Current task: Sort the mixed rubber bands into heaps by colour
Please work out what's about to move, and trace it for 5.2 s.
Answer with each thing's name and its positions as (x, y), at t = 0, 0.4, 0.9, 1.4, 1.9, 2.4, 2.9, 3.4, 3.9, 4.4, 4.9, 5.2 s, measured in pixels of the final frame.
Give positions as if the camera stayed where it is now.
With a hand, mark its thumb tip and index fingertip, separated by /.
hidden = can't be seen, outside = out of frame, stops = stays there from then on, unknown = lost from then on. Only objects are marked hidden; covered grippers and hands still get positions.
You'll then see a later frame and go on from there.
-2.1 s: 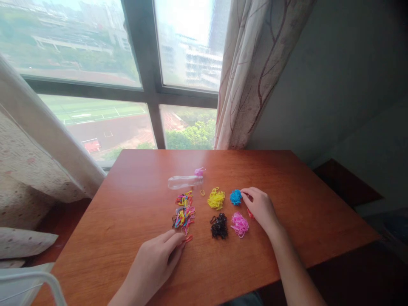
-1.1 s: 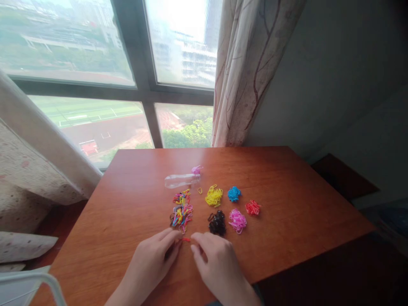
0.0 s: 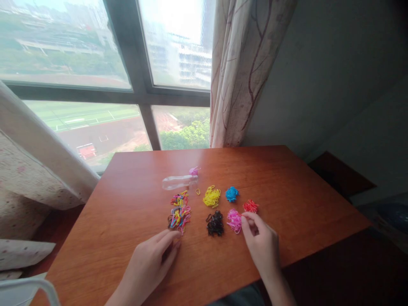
red rubber band: (242, 215) (255, 206) hidden hidden hidden hidden hidden hidden hidden hidden hidden hidden
yellow rubber band: (198, 192) (198, 192) (198, 192) (201, 194) (203, 199) hidden hidden hidden hidden hidden hidden hidden
pink rubber band: hidden hidden hidden hidden hidden (181, 231) (181, 231) (180, 229) (179, 237) (232, 214) hidden hidden
left hand: (176, 243)/(182, 241) (176, 243)/(181, 241) (188, 201)/(189, 202) (195, 196)/(197, 202) (184, 206)/(187, 207) (178, 239)/(179, 235) (175, 236)/(177, 237) (179, 233)/(177, 235) (176, 239)/(176, 242) (227, 216)/(229, 219) (205, 210)/(205, 214) (177, 228)/(173, 234)
right hand: (244, 219)/(241, 219) (260, 206)/(258, 207) (250, 213)/(244, 211) (228, 230)/(220, 228) (211, 241)/(202, 240) (195, 253)/(191, 261) (197, 253)/(191, 259) (197, 253)/(192, 259) (196, 253)/(190, 259) (199, 259)/(192, 262) (196, 256)/(190, 258) (197, 249)/(190, 245)

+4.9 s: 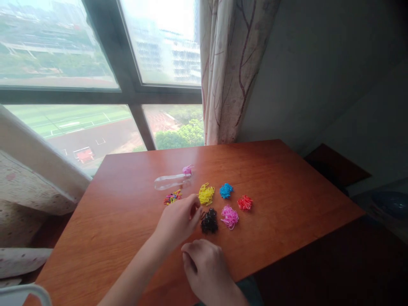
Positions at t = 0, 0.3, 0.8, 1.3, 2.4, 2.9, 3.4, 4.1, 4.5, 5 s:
red rubber band: hidden (179, 228) (179, 228) (173, 229) (194, 228) (253, 201) (248, 203) hidden hidden hidden
yellow rubber band: hidden hidden hidden hidden hidden hidden (173, 228) (174, 227) (179, 214) (202, 190)
left hand: (198, 209)/(198, 212) (168, 228)/(165, 234) (161, 234)/(165, 233) (165, 236)/(169, 235) (167, 237)/(170, 236) (167, 236)/(170, 234) (167, 236)/(170, 233) (167, 232)/(171, 233) (174, 219)/(175, 218) (199, 192)/(200, 190)
right hand: (189, 255)/(183, 257) (191, 248)/(183, 244) (188, 233)/(184, 227) (183, 231)/(178, 224) (198, 229)/(195, 235) (257, 204)/(256, 208) (251, 208)/(249, 206) (195, 254)/(190, 258) (195, 254)/(187, 258) (194, 255)/(187, 258)

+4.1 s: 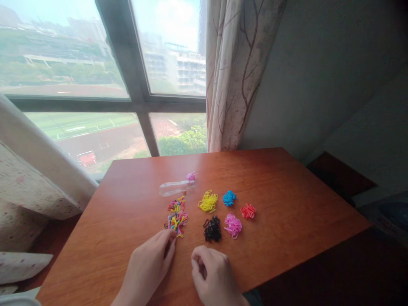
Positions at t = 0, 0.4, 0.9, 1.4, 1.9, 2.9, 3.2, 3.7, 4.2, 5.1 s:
yellow rubber band: (178, 234) (184, 221) (206, 197) hidden hidden hidden hidden hidden hidden hidden
blue rubber band: hidden hidden hidden hidden hidden (174, 231) (173, 234) (175, 237) (180, 233) (234, 195)
left hand: (172, 239)/(175, 240) (179, 225)/(180, 225) (204, 199)/(204, 197) (173, 215)/(174, 213) (169, 234)/(170, 233) (170, 238)/(173, 238) (169, 238)/(173, 238) (170, 241)/(177, 238) (171, 241)/(176, 236) (170, 242)/(174, 240)
right hand: (199, 263)/(194, 267) (199, 262)/(191, 266) (198, 264)/(191, 266) (198, 263)/(191, 267) (196, 257)/(189, 262) (184, 245)/(178, 235) (181, 241)/(175, 235) (181, 240)/(174, 239) (189, 235)/(184, 239) (238, 196)/(236, 197)

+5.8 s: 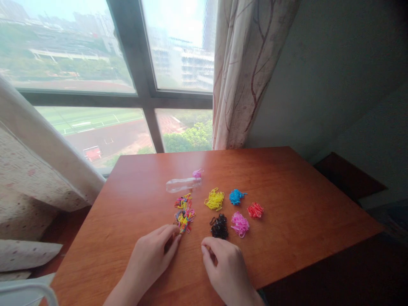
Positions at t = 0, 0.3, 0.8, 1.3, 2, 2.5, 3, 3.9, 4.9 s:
yellow rubber band: hidden hidden hidden (182, 231) (182, 228) (213, 194) (212, 194) (214, 191) hidden
left hand: (177, 237)/(180, 237) (176, 236)/(179, 235) (174, 235)/(178, 232) (175, 237)/(180, 235) (175, 232)/(180, 232) (209, 197)/(211, 198) (207, 196)/(209, 200) (213, 195)/(213, 198) (180, 235)/(185, 231)
right hand: (208, 247)/(202, 253) (200, 252)/(195, 259) (189, 245)/(185, 238) (185, 239)/(183, 230) (190, 240)/(184, 242) (192, 246)/(185, 249) (192, 247)/(185, 249) (191, 247)/(185, 251) (193, 243)/(184, 239)

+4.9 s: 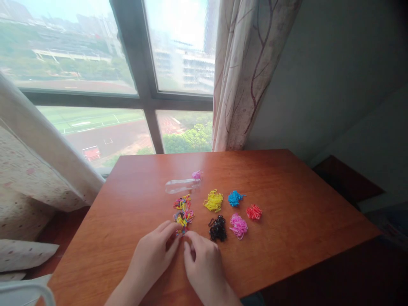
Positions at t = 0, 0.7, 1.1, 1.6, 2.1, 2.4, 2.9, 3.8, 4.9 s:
red rubber band: (184, 237) (184, 238) (184, 237) (184, 238) (257, 213) hidden hidden hidden hidden
blue rubber band: hidden (182, 234) (182, 234) (182, 234) (182, 234) (182, 234) (182, 234) (208, 221) hidden
left hand: (178, 236)/(183, 232) (179, 235)/(179, 240) (180, 238)/(180, 243) (180, 237)/(180, 241) (176, 234)/(179, 234) (176, 235)/(179, 234) (176, 237)/(179, 235) (200, 220)/(202, 224) (181, 209)/(182, 209)
right hand: (191, 244)/(182, 240) (189, 242)/(185, 246) (189, 241)/(185, 237) (190, 241)/(185, 247) (260, 215)/(259, 216) (265, 213)/(263, 214) (242, 226)/(238, 225) (198, 255)/(193, 263) (198, 257)/(191, 257)

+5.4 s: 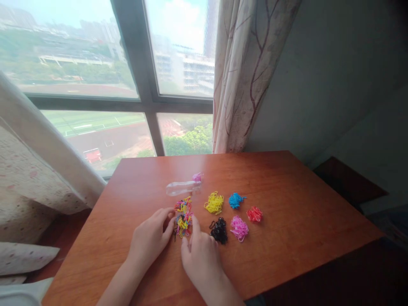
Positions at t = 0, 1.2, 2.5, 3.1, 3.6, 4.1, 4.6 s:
left hand: (172, 217)/(174, 213) (175, 223)/(176, 224) (178, 224)/(178, 229) (177, 222)/(179, 224) stops
right hand: (190, 241)/(192, 219) (188, 229)/(184, 236) (189, 228)/(184, 232) (186, 238)/(182, 237) (188, 227)/(182, 218) (187, 230)/(182, 229) (193, 225)/(188, 227)

